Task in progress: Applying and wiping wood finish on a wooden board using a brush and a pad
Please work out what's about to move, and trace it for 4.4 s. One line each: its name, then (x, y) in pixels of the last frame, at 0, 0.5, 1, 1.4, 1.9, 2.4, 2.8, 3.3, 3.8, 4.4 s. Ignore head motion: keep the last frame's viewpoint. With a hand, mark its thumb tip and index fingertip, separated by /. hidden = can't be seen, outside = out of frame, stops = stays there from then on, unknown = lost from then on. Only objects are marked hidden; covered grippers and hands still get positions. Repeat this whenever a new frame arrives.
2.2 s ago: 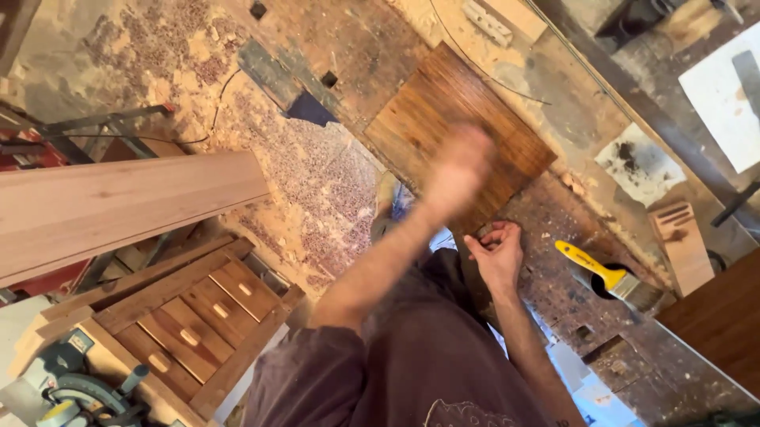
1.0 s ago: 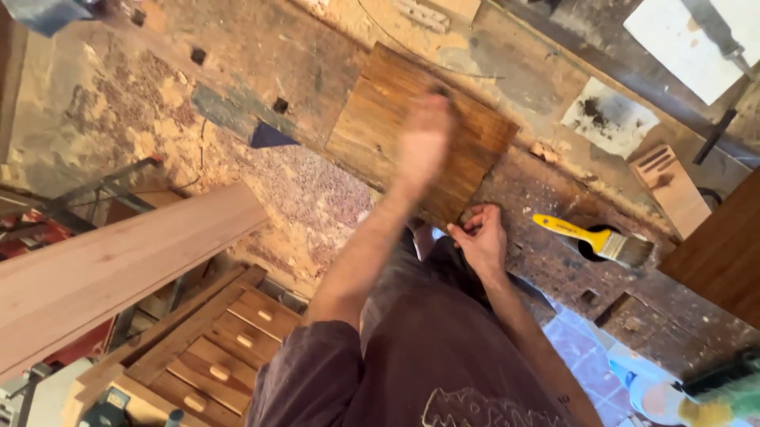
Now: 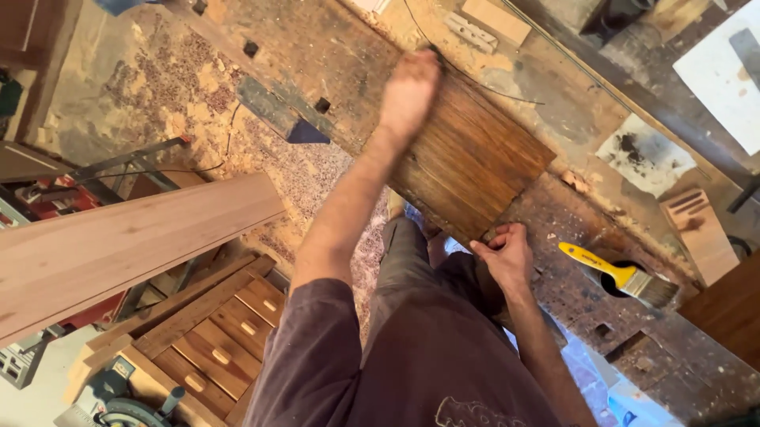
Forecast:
small dark finishing pad: (431, 55) (484, 84) (537, 183) (486, 228) (428, 180) (466, 229) (462, 225) (432, 170) (414, 141) (470, 163)
left hand: (425, 90)/(444, 68) (472, 119)/(488, 96) (531, 206)/(537, 199) (483, 247)/(487, 242) (424, 202)/(432, 189) (448, 220)/(452, 210) (450, 239)/(448, 218) (425, 188)/(436, 171) (406, 149)/(420, 131) (448, 170)/(469, 157)
right hand: (475, 242)/(500, 235) (480, 238)/(507, 230) (482, 245)/(509, 234) (480, 245)/(508, 235) (476, 248)/(501, 233) (494, 261)/(502, 245) (471, 242)/(473, 238) (482, 263)/(482, 251) (478, 247)/(480, 244) (479, 240)/(481, 242)

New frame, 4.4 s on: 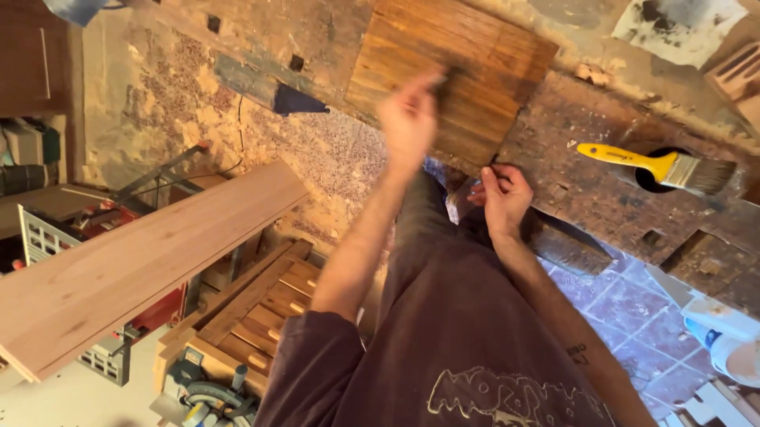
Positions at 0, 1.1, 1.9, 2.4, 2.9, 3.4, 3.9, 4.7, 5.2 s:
stained rectangular wooden board: (450, 75) (450, 75) (450, 75) (450, 75) (450, 75) (450, 75) (450, 75) (445, 52) (424, 83)
small dark finishing pad: (448, 78) (559, 81) (487, 41) (480, 32) (401, 31) (376, 75) (314, 69) outside (233, 11)
left hand: (426, 94)/(445, 72) (532, 87)/(563, 63) (471, 53)/(485, 36) (463, 71)/(490, 45) (393, 46)/(405, 25) (372, 88)/(382, 74) (312, 83)/(320, 66) outside (219, 15)/outside
right hand: (484, 168)/(488, 170) (486, 173)/(489, 174) (480, 172)/(483, 171) (471, 168)/(476, 170) (470, 166)/(475, 169) (471, 168)/(475, 168) (475, 167)/(482, 168) (490, 87)/(515, 75) (450, 137)/(480, 115)

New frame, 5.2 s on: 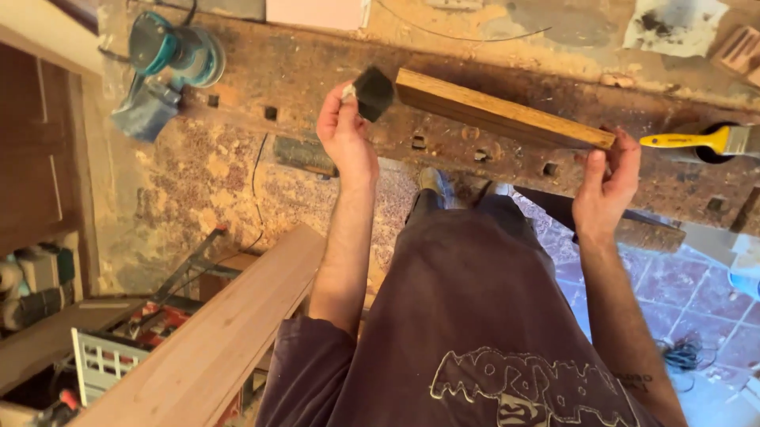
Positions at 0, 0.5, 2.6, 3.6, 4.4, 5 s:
stained rectangular wooden board: (503, 115) (498, 117) (477, 135) (467, 155) (468, 151) (473, 162)
small dark finishing pad: (370, 93) hidden hidden (372, 175) (373, 172) hidden
left hand: (357, 98)/(361, 85) (496, 138)/(520, 117) (569, 204)/(588, 190) (354, 184)/(359, 175) (368, 179)/(369, 167) (489, 238)/(503, 219)
right hand: (599, 151)/(612, 127) (606, 163)/(610, 145) (588, 183)/(586, 172) (540, 227)/(560, 193) (532, 209)/(534, 191) (535, 194)/(539, 194)

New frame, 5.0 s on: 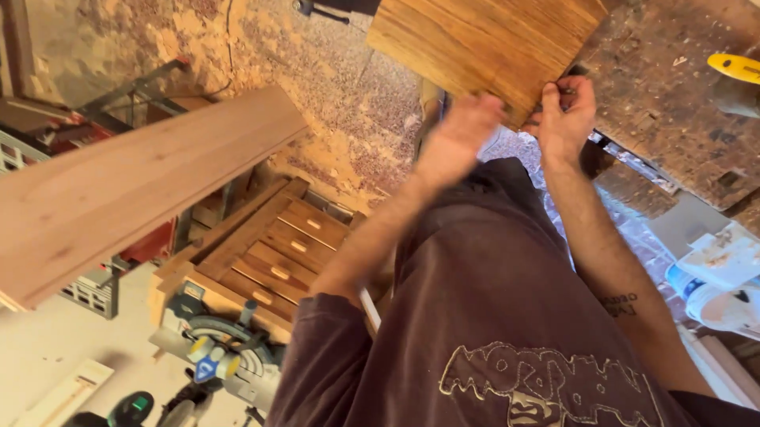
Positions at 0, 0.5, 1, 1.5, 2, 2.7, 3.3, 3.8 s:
stained rectangular wooden board: (493, 33) (491, 33) (490, 21) (486, 15) outside (488, 4) (492, 6) outside
small dark finishing pad: hidden hidden (519, 92) hidden hidden outside outside outside
left hand: (474, 128)/(500, 107) (499, 143)/(514, 119) (504, 109)/(523, 93) (500, 49)/(519, 30) outside outside outside outside
right hand: (553, 85)/(558, 88) (551, 92)/(555, 94) (553, 87)/(556, 87) (551, 83)/(555, 83) (552, 78)/(557, 76) (550, 77)/(555, 76) (544, 79)/(550, 79) (565, 67)/(573, 64)

